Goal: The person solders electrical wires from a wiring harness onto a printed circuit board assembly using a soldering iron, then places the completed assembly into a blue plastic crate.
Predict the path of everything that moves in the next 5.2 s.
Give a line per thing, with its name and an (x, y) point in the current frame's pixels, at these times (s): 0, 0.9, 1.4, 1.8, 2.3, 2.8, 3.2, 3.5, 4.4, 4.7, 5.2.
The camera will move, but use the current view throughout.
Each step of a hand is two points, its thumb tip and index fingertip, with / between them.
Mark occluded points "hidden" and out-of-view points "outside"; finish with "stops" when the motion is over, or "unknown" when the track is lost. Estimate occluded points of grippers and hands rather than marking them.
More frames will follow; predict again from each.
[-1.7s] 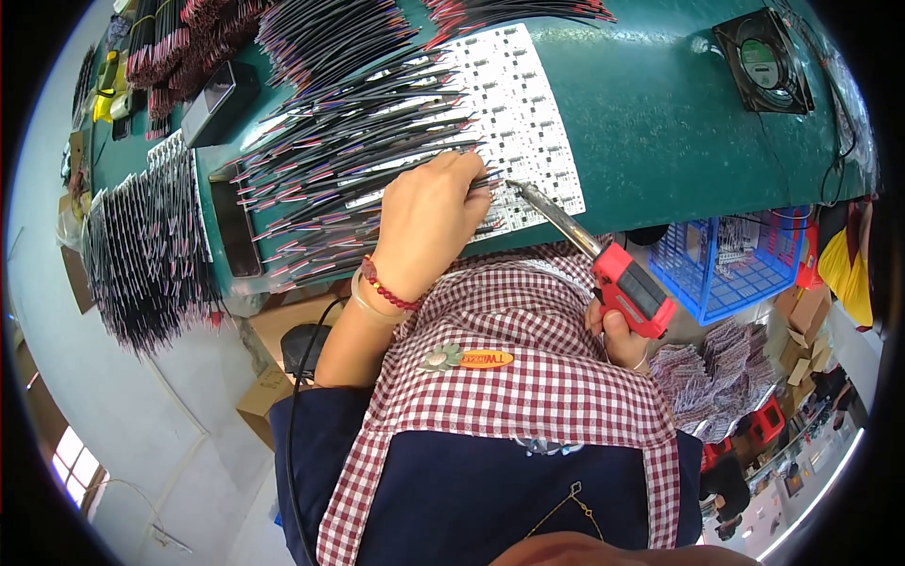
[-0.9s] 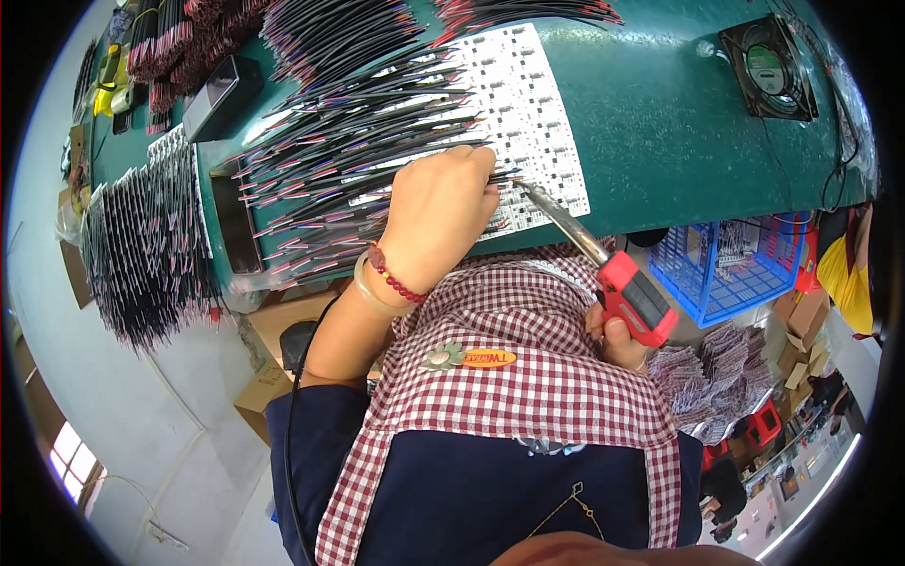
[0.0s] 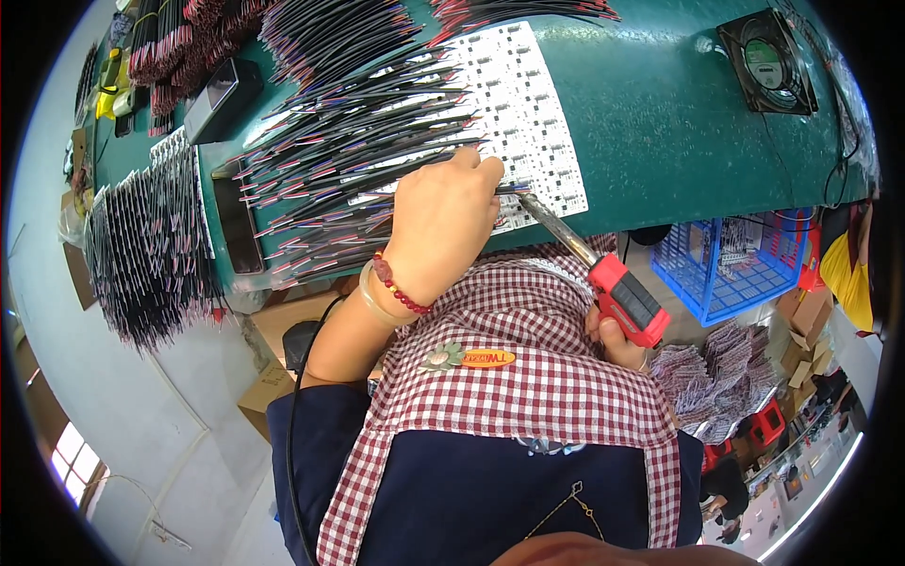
red soldering gun: (611, 279) (640, 292) (614, 286) (624, 290) (613, 287) (626, 292) (610, 295) (605, 299) (701, 272) (722, 270) (742, 271)
black purple-tipped wire: (502, 190) (489, 207) (495, 202) (495, 200) (497, 197) (496, 192) (506, 202) (506, 202) hidden hidden hidden
left hand: (484, 192)/(482, 189) (491, 209)/(486, 203) (496, 204)/(485, 202) (494, 204)/(481, 200) (494, 204)/(481, 200) (494, 204)/(481, 203) (499, 208)/(487, 206) (497, 210)/(487, 207) (435, 102)/(425, 100) outside outside
right hand: (590, 322)/(589, 316) (632, 335)/(612, 327) (597, 329)/(594, 322) (603, 334)/(597, 326) (595, 329)/(593, 318) (607, 340)/(600, 329) (593, 335)/(594, 325) (590, 336)/(598, 315) (688, 316)/(671, 267) (706, 310)/(692, 261) (727, 303)/(716, 258)

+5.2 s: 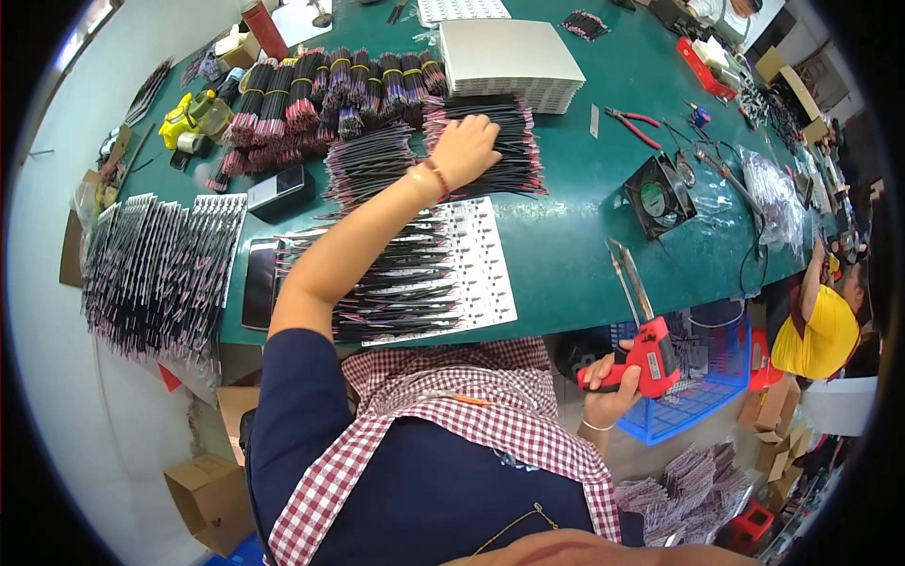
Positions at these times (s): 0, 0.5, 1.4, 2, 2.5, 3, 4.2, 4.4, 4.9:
red soldering gun: (648, 342) (655, 335) (662, 324) (656, 301) (563, 283) (586, 291) (554, 279) (549, 280) (541, 286)
bunch of black red-tipped wires: hidden (476, 129) (388, 124) (431, 198) (422, 220) (426, 215) (442, 229) stops
left hand: (488, 153)/(485, 138) (492, 145)/(490, 130) (413, 113)/(397, 118) (439, 212)/(435, 197) (424, 236)/(422, 219) (435, 228)/(431, 220) (449, 244)/(434, 237) stops
right hand: (639, 367)/(625, 342) (645, 360)/(631, 335) (659, 342)/(641, 318) (655, 326)/(630, 302) (564, 302)/(539, 293) (587, 315)/(567, 303) (546, 305)/(539, 302) (546, 307)/(540, 301) (539, 313)/(533, 323)

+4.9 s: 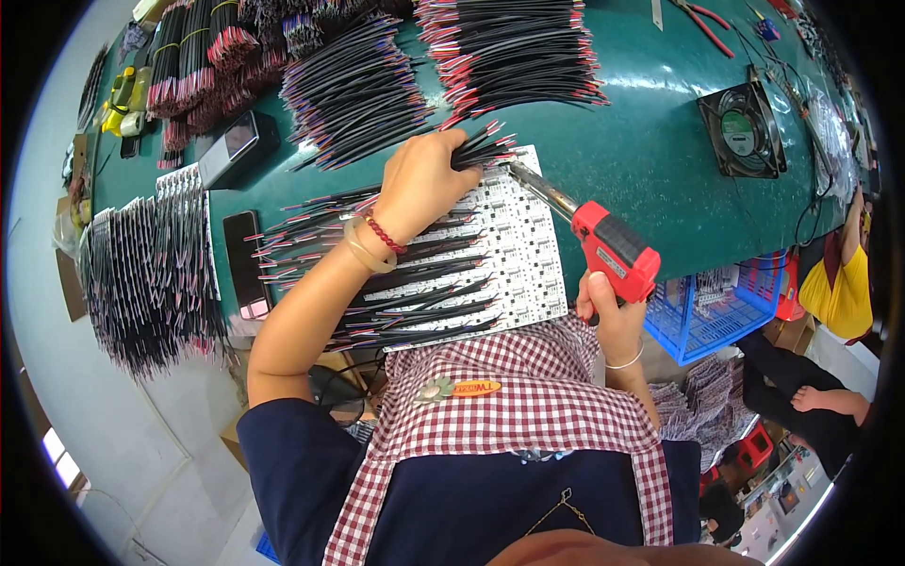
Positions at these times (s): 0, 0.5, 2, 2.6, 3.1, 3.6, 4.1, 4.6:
red soldering gun: (597, 232) (601, 239) (649, 258) (625, 262) (599, 249) (634, 259) (603, 256) (613, 259)
bunch of black red-tipped wires: (461, 153) (463, 153) (453, 134) (455, 183) (455, 183) (471, 184) stops
left hand: (475, 171)/(459, 161) (475, 170)/(458, 161) (454, 145)/(450, 130) (469, 196)/(456, 176) (467, 196)/(453, 186) (478, 199)/(460, 190) stops
right hand: (594, 271)/(585, 279) (591, 282)/(588, 258) (639, 294)/(624, 265) (622, 297)/(606, 274) (591, 289)/(585, 267) (628, 293)/(612, 271) (596, 296)/(590, 279) (604, 299)/(595, 276)

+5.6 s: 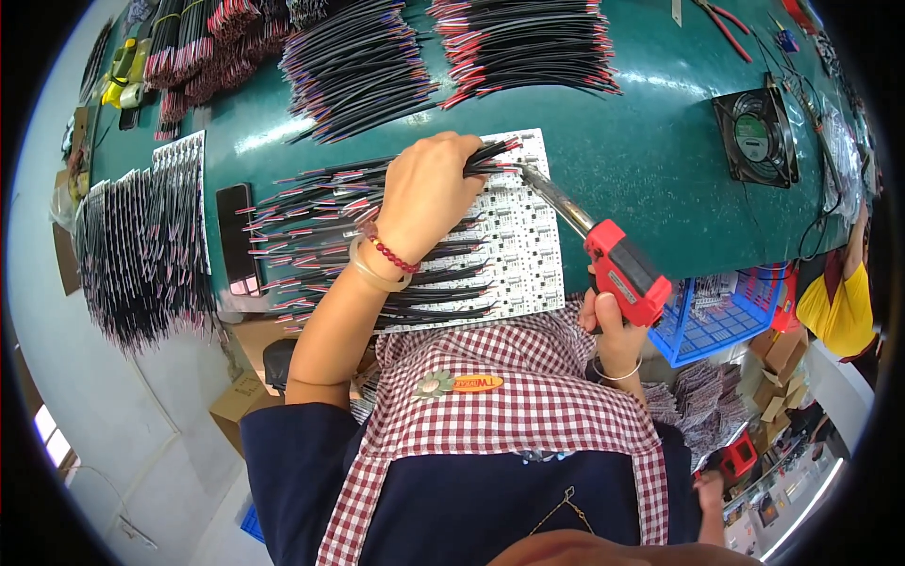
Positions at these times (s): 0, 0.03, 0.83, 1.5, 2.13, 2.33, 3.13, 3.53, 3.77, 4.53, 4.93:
red soldering gun: (609, 250) (607, 251) (600, 254) (604, 259) (628, 270) (627, 265) (615, 274) (603, 268) (603, 267) (606, 270) (597, 276)
bunch of black red-tipped wires: (472, 160) (473, 160) (473, 159) (475, 160) (478, 161) (481, 158) (462, 183) (477, 183) stops
left hand: (475, 176)/(467, 159) (475, 176)/(470, 157) (477, 175)/(477, 151) (479, 176)/(482, 152) (481, 177)/(486, 154) (472, 175)/(476, 149) (477, 195)/(457, 184) (487, 197)/(466, 189) (481, 199)/(466, 186) (484, 194)/(469, 184) (483, 196)/(478, 176)
right hand: (598, 292)/(593, 269) (597, 292)/(593, 270) (582, 297)/(584, 293) (593, 298)/(590, 276) (617, 306)/(608, 276) (612, 303)/(604, 273) (605, 310)/(592, 283) (596, 307)/(584, 281) (596, 306)/(585, 287) (601, 310)/(591, 281) (588, 311)/(581, 295)

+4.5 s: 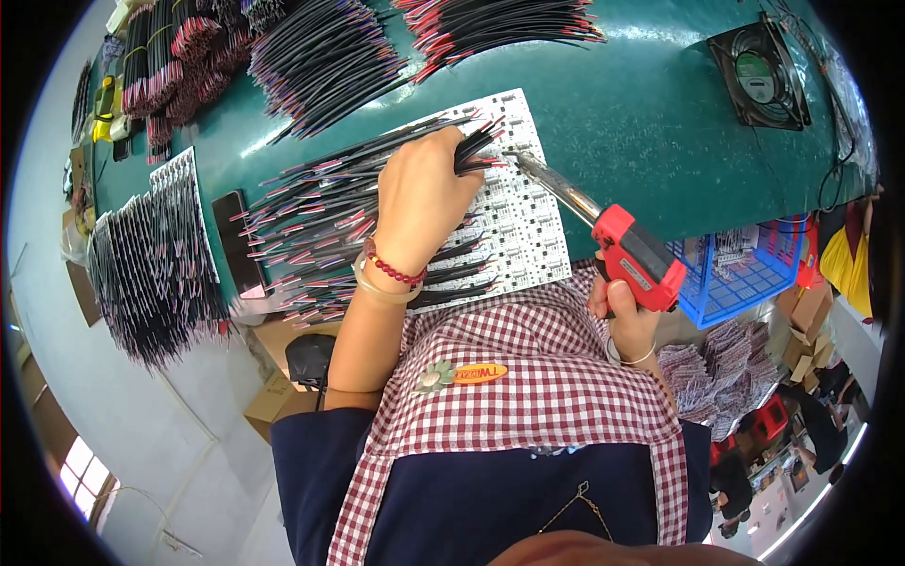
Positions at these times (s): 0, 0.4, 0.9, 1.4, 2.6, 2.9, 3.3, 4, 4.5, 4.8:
red soldering gun: (617, 236) (608, 243) (620, 241) (616, 240) (621, 251) (631, 250) (625, 254) (614, 255) (606, 254) (627, 254)
bunch of black red-tipped wires: (464, 153) (465, 154) (465, 152) (466, 152) (469, 151) (404, 127) (459, 175) (466, 174) stops
left hand: (472, 168)/(455, 159) (472, 170)/(464, 148) (473, 168)/(466, 144) (474, 166)/(466, 145) (474, 165)/(473, 140) (414, 141)/(408, 125) (468, 191)/(452, 170) (477, 180)/(458, 182) stops
right hand: (614, 282)/(602, 249) (600, 283)/(593, 264) (611, 284)/(604, 262) (605, 283)/(595, 263) (613, 292)/(601, 264) (616, 291)/(604, 260) (618, 295)/(604, 264) (610, 293)/(594, 268) (598, 294)/(587, 270) (618, 295)/(601, 264)

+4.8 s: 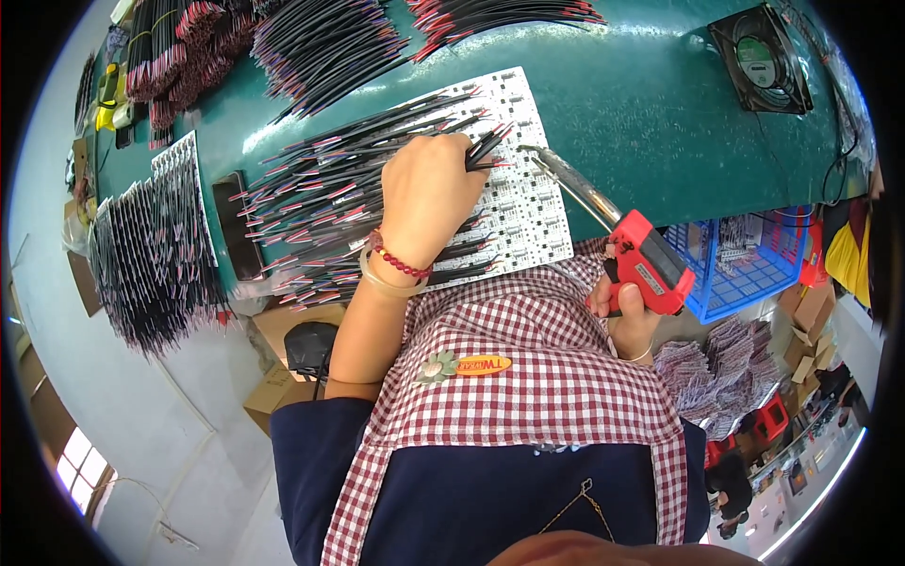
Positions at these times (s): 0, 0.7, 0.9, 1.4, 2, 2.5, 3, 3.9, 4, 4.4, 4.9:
red soldering gun: (633, 242) (615, 248) (622, 253) (613, 254) (619, 261) (642, 263) (617, 258) (610, 262) (609, 262) (629, 264) (614, 259)
bunch of black red-tipped wires: (472, 154) (474, 153) (475, 151) (478, 152) (480, 151) (467, 196) (473, 183) (475, 176) (475, 175) (478, 175) (484, 166)
left hand: (482, 163)/(460, 167) (482, 170)/(472, 157) (482, 168)/(470, 158) (488, 165)/(475, 153) (481, 164)/(470, 152) (473, 198)/(464, 174) (481, 196)/(470, 183) (485, 182)/(466, 186) (485, 182)/(466, 185) (484, 184)/(464, 181) (489, 181)/(466, 177)
right hand: (624, 284)/(606, 252) (606, 287)/(594, 274) (610, 291)/(598, 287) (602, 296)/(593, 281) (607, 300)/(592, 305) (634, 299)/(610, 294) (608, 301)/(599, 268) (600, 303)/(589, 303) (600, 303)/(589, 305) (619, 305)/(603, 296) (603, 302)/(596, 272)

